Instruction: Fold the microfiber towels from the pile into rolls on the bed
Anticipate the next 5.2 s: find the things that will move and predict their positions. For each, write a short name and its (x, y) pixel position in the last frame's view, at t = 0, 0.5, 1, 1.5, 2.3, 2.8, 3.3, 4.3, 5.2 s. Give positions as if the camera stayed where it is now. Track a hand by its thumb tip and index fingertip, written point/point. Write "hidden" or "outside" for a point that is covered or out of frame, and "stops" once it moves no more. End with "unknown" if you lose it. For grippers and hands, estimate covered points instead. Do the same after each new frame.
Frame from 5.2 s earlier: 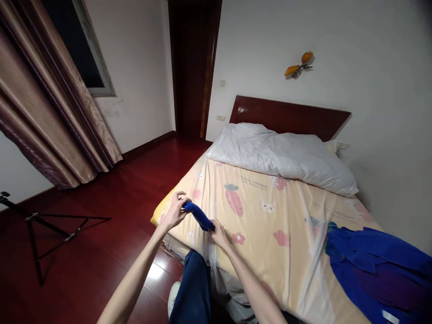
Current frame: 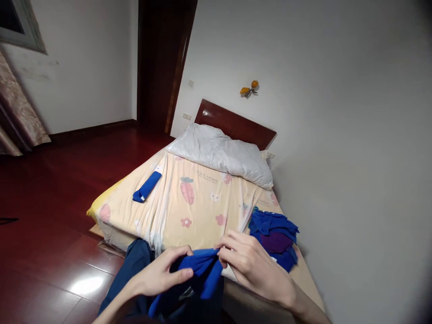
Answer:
blue microfiber towel: (201, 270) (200, 238) (205, 233) (228, 247) (173, 237) (152, 258) (142, 263) (175, 263) (204, 208)
left hand: (194, 269)/(191, 266) (174, 233)/(166, 230) (146, 215)/(138, 217) (215, 249)/(218, 240) (117, 240)/(116, 239) (66, 253)/(70, 243) (64, 258)/(59, 259) (113, 225)/(122, 221) (153, 201)/(159, 201)
right hand: (229, 257)/(223, 268) (242, 223)/(241, 228) (266, 212)/(259, 212) (259, 221)/(252, 223) (236, 220)/(230, 218) (228, 259)/(230, 256) (224, 252)/(225, 255) (268, 270)/(264, 269) (253, 245)/(249, 242)

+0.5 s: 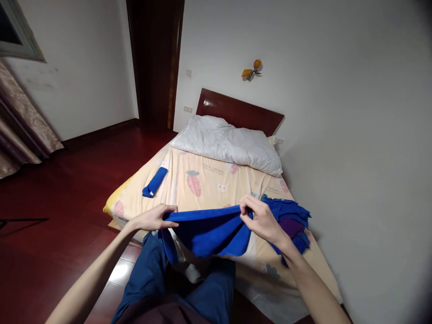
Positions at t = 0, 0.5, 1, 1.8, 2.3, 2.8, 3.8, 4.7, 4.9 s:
blue microfiber towel: (206, 229) (212, 223) (235, 236) (181, 228) (164, 248) (155, 254) (186, 252) (210, 200) (204, 217)
left hand: (179, 225)/(171, 222) (152, 210)/(145, 212) (222, 238)/(225, 229) (129, 234)/(127, 233) (84, 247)/(87, 239) (84, 252)/(80, 253) (123, 221)/(132, 217) (159, 197)/(165, 196) (154, 213)/(159, 213)
right hand: (245, 212)/(244, 216) (270, 199)/(263, 199) (263, 208)/(255, 211) (240, 209)/(234, 208) (235, 246)/(237, 243) (232, 240)/(232, 243) (276, 255)/(273, 255) (261, 232)/(257, 229) (253, 248)/(248, 246)

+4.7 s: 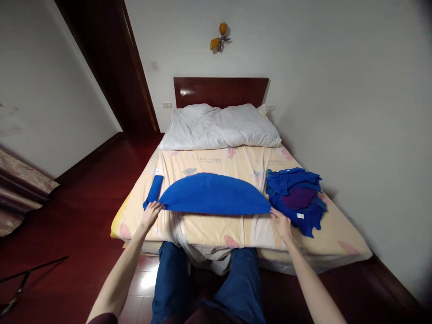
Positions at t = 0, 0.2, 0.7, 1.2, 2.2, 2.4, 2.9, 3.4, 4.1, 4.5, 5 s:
rolled blue microfiber towel: (155, 191) (155, 191) (155, 191) (155, 189) (145, 196) stops
blue microfiber towel: (213, 195) (212, 213) (213, 215) (213, 215) (209, 218) (211, 216) (210, 209) stops
left hand: (159, 210)/(165, 207) (159, 227)/(165, 225) (157, 212)/(156, 209) (156, 200)/(150, 204) (166, 193)/(166, 192) (170, 191)/(170, 189) (171, 181)/(169, 182) (206, 199)/(206, 192) (182, 189)/(177, 184) (207, 217)/(207, 206) (188, 223)/(185, 213)
right hand: (272, 215)/(268, 212) (268, 232)/(264, 230) (270, 243)/(267, 233) (266, 244)/(268, 231) (254, 196)/(252, 193) (254, 195)/(252, 194) (254, 188)/(256, 190) (209, 199)/(208, 193) (249, 196)/(253, 191) (213, 210)/(211, 200) (226, 220)/(229, 211)

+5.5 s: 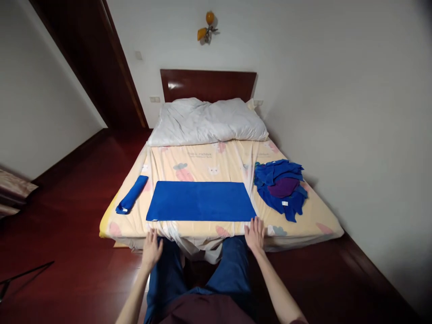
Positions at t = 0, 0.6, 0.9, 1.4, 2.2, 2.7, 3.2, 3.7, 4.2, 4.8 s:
left hand: (162, 241)/(158, 231) (199, 248)/(198, 237) (209, 232)/(201, 222) (208, 222)/(200, 214) (209, 226)/(199, 216) (209, 227)/(201, 217) (208, 227)/(201, 217) (208, 227)/(202, 217) (209, 226)/(202, 217) (206, 223)/(202, 217)
right hand: (246, 227)/(252, 220) (229, 267)/(234, 254) (230, 268)/(234, 254) (230, 267)/(234, 254) (229, 267)/(233, 253) (212, 191)/(210, 193) (201, 182)/(202, 180) (201, 179)/(201, 178) (201, 181)/(201, 181) (201, 177)/(202, 177)

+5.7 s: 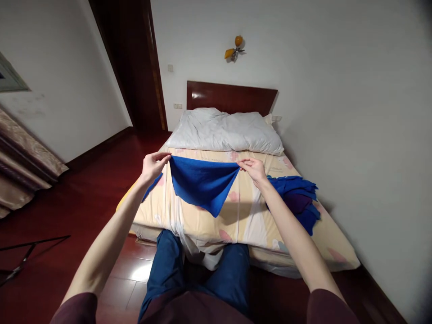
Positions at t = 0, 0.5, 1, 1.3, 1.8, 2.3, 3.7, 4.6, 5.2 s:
blue microfiber towel: (205, 183) (212, 199) (208, 239) (209, 190) (207, 206) (208, 208) (206, 211) stops
left hand: (171, 156)/(170, 154) (179, 179)/(178, 181) (180, 192)/(179, 191) (187, 163)/(185, 159) (183, 220)/(185, 215) (181, 223)/(183, 222) (191, 187)/(191, 188) stops
right hand: (237, 163)/(241, 163) (251, 196)/(251, 193) (249, 205)/(249, 204) (245, 173)/(246, 173) (225, 228)/(226, 229) (229, 231)/(230, 230) (227, 231)/(227, 235) (222, 191)/(221, 192) (223, 191)/(223, 192)

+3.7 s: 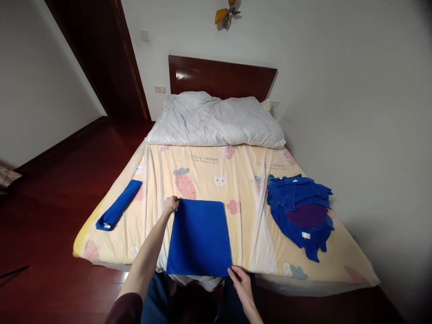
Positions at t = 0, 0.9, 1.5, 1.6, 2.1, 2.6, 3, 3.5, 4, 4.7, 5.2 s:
blue microfiber towel: (200, 237) (198, 236) (199, 236) (198, 236) (200, 224) (201, 226) (201, 226) (201, 226) (201, 226) (203, 230) (203, 232)
left hand: (179, 200)/(179, 201) (178, 201)/(179, 200) (179, 201)/(180, 201) (179, 202)/(180, 202) (182, 191)/(182, 188) (186, 202)/(183, 194) outside/(181, 311) (181, 263)/(187, 246) (171, 262)/(179, 251) (172, 260)/(177, 256) (170, 258)/(176, 252)
right hand: (229, 268)/(228, 268) (219, 202)/(218, 204) (219, 200)/(219, 202) (217, 202)/(219, 201) (221, 188)/(223, 188) (222, 198)/(225, 192) (228, 319)/(222, 305) (226, 275)/(223, 258) (231, 268)/(225, 256) (232, 263)/(226, 256) (235, 269)/(226, 257)

